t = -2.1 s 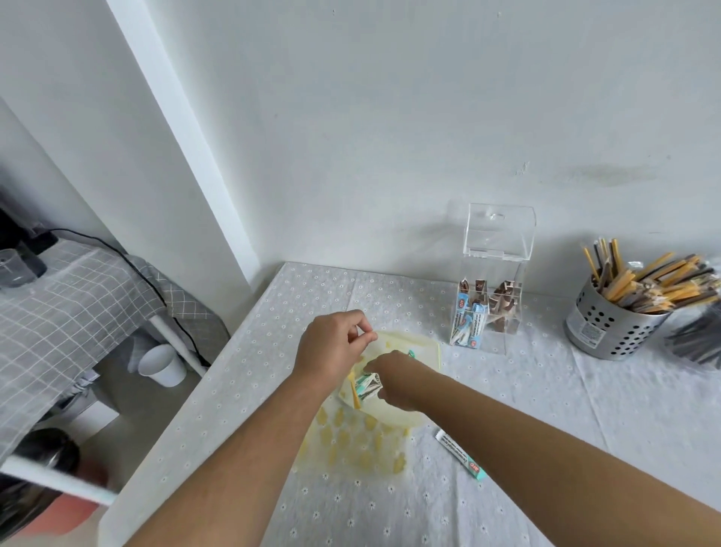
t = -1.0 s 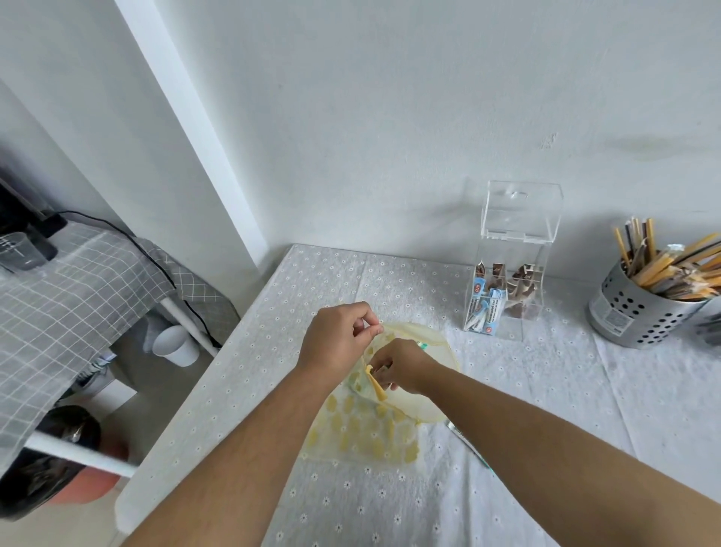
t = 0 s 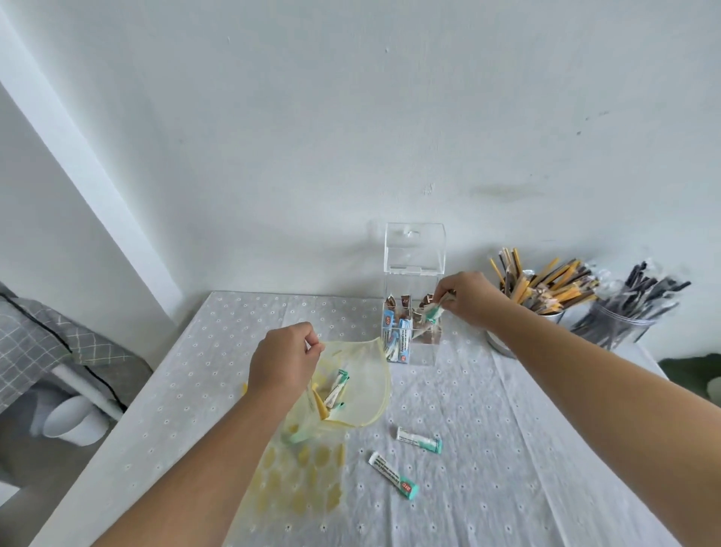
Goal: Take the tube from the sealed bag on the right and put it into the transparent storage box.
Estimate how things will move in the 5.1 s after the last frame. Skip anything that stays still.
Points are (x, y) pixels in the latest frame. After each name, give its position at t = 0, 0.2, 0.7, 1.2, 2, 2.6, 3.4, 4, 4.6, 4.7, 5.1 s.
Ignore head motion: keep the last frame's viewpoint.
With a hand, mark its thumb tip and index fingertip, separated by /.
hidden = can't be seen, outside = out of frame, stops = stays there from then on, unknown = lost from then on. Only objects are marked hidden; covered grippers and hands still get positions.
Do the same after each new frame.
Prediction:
translucent yellow zip bag: (336, 386) (335, 385) (335, 385) (315, 406) (311, 424) (321, 407) (326, 398) (327, 399) (313, 412) stops
white and green tube packet: (433, 315) (429, 324) (424, 345) (424, 345) (424, 345) hidden hidden hidden hidden hidden hidden
white and green tube packet: hidden hidden hidden (329, 412) (321, 413) (353, 374) (428, 334) (420, 347) stops
left hand: (317, 341)/(314, 350) (320, 342)/(317, 351) (319, 341)/(314, 351) (318, 357)/(315, 366) (315, 368)/(310, 374) (316, 356)/(312, 365) (314, 352)/(312, 361) (318, 348)/(314, 356) (313, 358)/(308, 368) stops
right hand: (446, 298)/(436, 303) (441, 308)/(424, 318) (428, 301)/(416, 306) (333, 418)/(323, 404) (320, 415)/(317, 415) (369, 360)/(367, 359) (421, 314)/(425, 316) (387, 319)/(384, 316) (325, 424)/(312, 401) (331, 419)/(315, 404) (325, 420)/(316, 411)

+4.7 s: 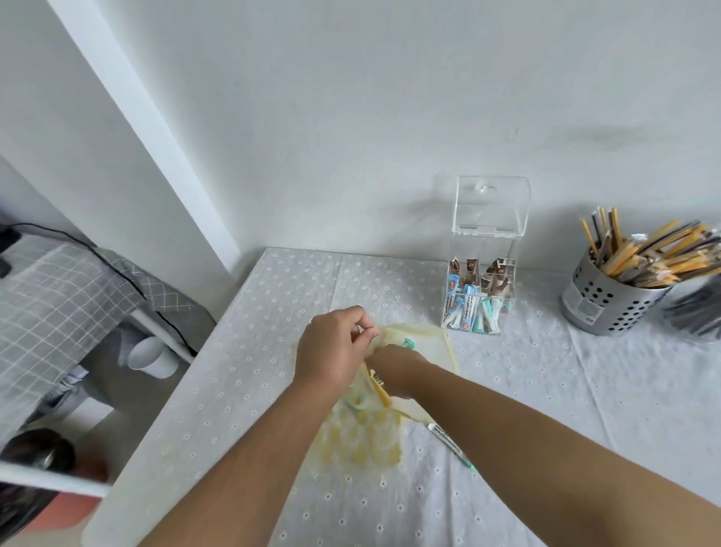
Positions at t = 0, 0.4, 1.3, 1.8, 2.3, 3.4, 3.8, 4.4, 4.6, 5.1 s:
translucent yellow zip bag: (377, 380) (373, 380) (379, 373) (394, 371) (393, 364) (386, 377) (387, 397) (380, 396) stops
white and green tube packet: (376, 378) (376, 378) (392, 381) (507, 292) (498, 290) (498, 314) stops
white and green tube packet: hidden hidden hidden (393, 391) (393, 391) (393, 391) (388, 394) (375, 383) (379, 392) (386, 385)
left hand: (376, 324)/(373, 332) (376, 329)/(373, 334) (376, 324)/(370, 331) (382, 323)/(379, 332) (377, 315)/(375, 324) (385, 322)/(379, 331) (389, 345)/(382, 352) (381, 347)/(375, 352) (381, 348)/(374, 352) (384, 343)/(378, 346)
right hand: (389, 383)/(372, 367) (382, 383)/(373, 374) (391, 360)/(394, 363) (510, 268)/(512, 274) (497, 268)/(496, 267) (417, 369)/(414, 359) (386, 403)/(387, 378) (382, 390)/(379, 383) (371, 387)/(380, 387) (385, 385)/(387, 384)

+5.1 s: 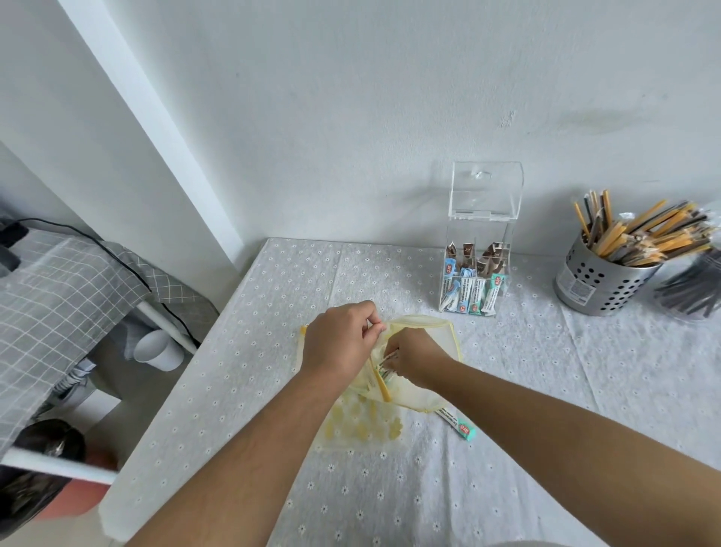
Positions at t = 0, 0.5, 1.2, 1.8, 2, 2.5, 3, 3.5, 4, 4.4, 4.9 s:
translucent yellow zip bag: (381, 367) (392, 349) (393, 342) (394, 340) (390, 350) (378, 365) (378, 363) (381, 359) (398, 348) (399, 346) (399, 339)
white and green tube packet: (386, 363) (467, 294) (488, 283) (483, 292) (483, 292) (483, 292) (483, 292) (483, 292) hidden hidden hidden
white and green tube packet: (402, 343) (402, 343) (402, 343) (402, 343) (402, 343) (393, 355) (393, 364) (409, 357) (468, 292) (504, 259) (490, 262)
left hand: (383, 319)/(377, 322) (387, 297)/(382, 305) (381, 295)/(377, 303) (385, 291)/(381, 299) (390, 298)/(384, 306) (387, 309)/(381, 314) (382, 310)/(377, 314) (387, 305)/(382, 312) (392, 301)/(386, 308) stops
right hand: (386, 363)/(387, 362) (479, 286)/(473, 283) (488, 267)/(483, 262) (464, 260)/(462, 256) (428, 316)/(424, 311) (408, 349)/(392, 342) (399, 352)/(389, 350) (397, 345)/(400, 342) (464, 280)/(483, 284) (499, 238)/(508, 243) (486, 248)/(487, 249)

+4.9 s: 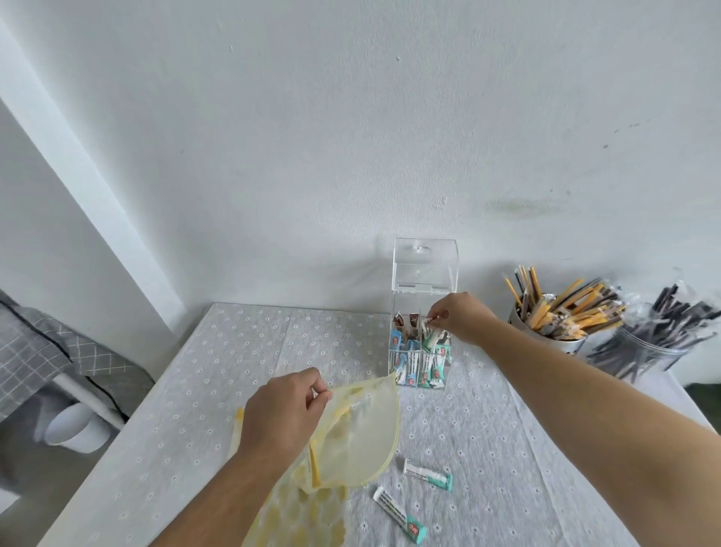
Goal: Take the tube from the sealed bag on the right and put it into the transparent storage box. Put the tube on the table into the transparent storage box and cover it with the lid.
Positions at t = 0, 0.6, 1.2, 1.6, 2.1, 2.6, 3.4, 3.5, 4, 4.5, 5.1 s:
translucent yellow zip bag: (336, 434) (335, 438) (336, 441) (336, 442) (334, 426) (328, 424) (303, 454) (310, 470) stops
white and green tube packet: (399, 514) (399, 514) (399, 514) (399, 514) (399, 514) (399, 514) (399, 514) (399, 514) (399, 514) (399, 514) (399, 499)
white and green tube packet: (427, 474) (427, 474) (427, 474) (427, 474) (427, 474) (427, 474) (427, 474) (427, 474) (427, 474) (427, 474) (454, 455)
white and green tube packet: (433, 336) (437, 342) (432, 361) (431, 363) (430, 365) hidden hidden hidden hidden hidden hidden
left hand: (327, 384)/(324, 394) (330, 385)/(327, 396) (333, 388)/(329, 399) (330, 389)/(327, 400) (329, 381)/(324, 390) (305, 374)/(303, 381) (244, 457)/(219, 421) (265, 476)/(251, 423) (274, 507)/(272, 457) (379, 511)/(393, 469) (391, 492)/(397, 489)
right hand: (428, 323)/(430, 322) (432, 320)/(436, 324) (450, 338)/(443, 345) (436, 338)/(431, 346) (432, 323)/(423, 321) (376, 414)/(374, 413) (322, 430)/(342, 397) (295, 454)/(308, 408) (307, 494)/(312, 449) (434, 483)/(436, 457) (469, 448)/(462, 445)

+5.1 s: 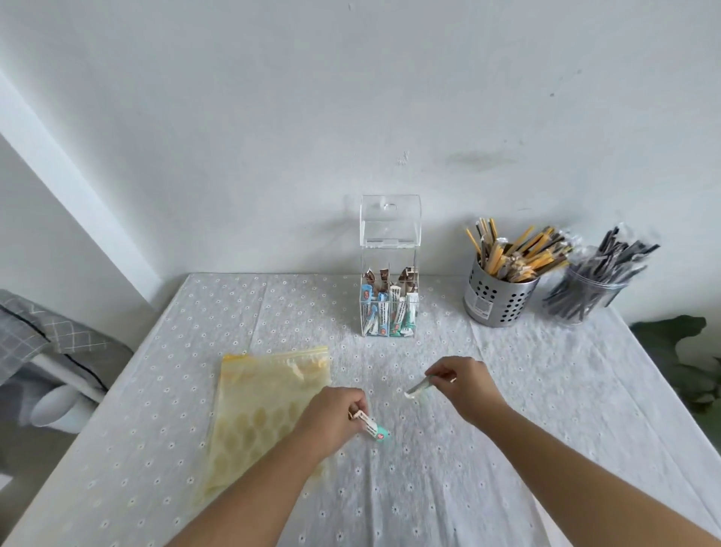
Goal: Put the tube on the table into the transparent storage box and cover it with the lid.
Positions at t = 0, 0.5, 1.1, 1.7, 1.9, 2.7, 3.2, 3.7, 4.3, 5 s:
white and green tube packet: (371, 425) (361, 332) (382, 289) (397, 284) (397, 289) (395, 304) (396, 311) (396, 311) (396, 311) hidden
white and green tube packet: (420, 387) (415, 276) (402, 304) (408, 304) (409, 305) (410, 304) (410, 304) hidden hidden hidden
left hand: (364, 421)/(369, 418) (361, 329)/(362, 331) (381, 285)/(381, 284) (396, 271)/(398, 266) (400, 277)/(401, 273) (398, 288)/(397, 281) (392, 270)/(393, 267) (372, 213)/(361, 213) (364, 283)/(360, 282) (373, 285)/(381, 269)
right hand: (433, 379)/(427, 377) (421, 265)/(416, 266) (409, 296)/(401, 298) (411, 290)/(405, 290) (411, 291)/(405, 290) (410, 293)/(404, 291) (417, 273)/(413, 272) (422, 213)/(420, 213) (421, 276)/(423, 281) (407, 294)/(408, 279)

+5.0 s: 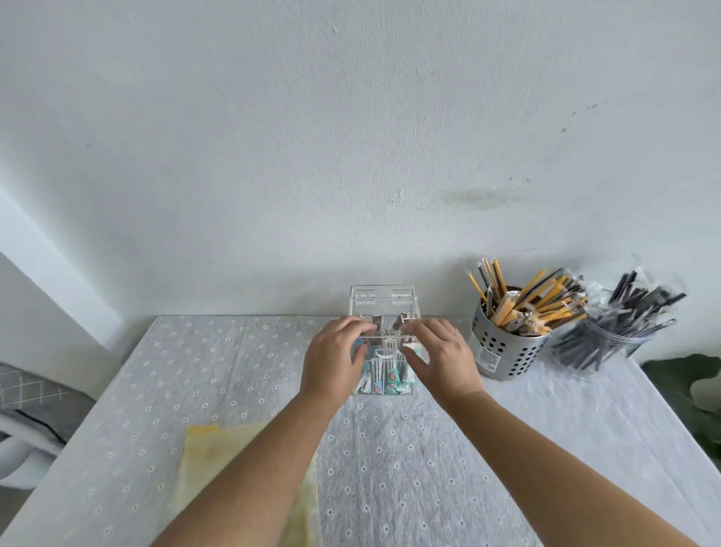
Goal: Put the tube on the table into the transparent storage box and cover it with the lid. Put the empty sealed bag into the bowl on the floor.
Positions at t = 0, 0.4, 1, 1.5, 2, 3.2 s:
translucent yellow zip bag: (231, 474) (231, 474) (231, 474) (231, 474) outside hidden
transparent storage box with hinged lid: (384, 343) (383, 317) (382, 312) (389, 317) stops
left hand: (364, 344)/(374, 325) (369, 314)/(373, 293) (367, 319)/(369, 287) (233, 477)/(229, 427) outside/(196, 512) outside
right hand: (404, 353)/(405, 336) (399, 316)/(401, 303) (397, 310)/(396, 291) (294, 486)/(305, 446) (299, 521)/(304, 504) unknown

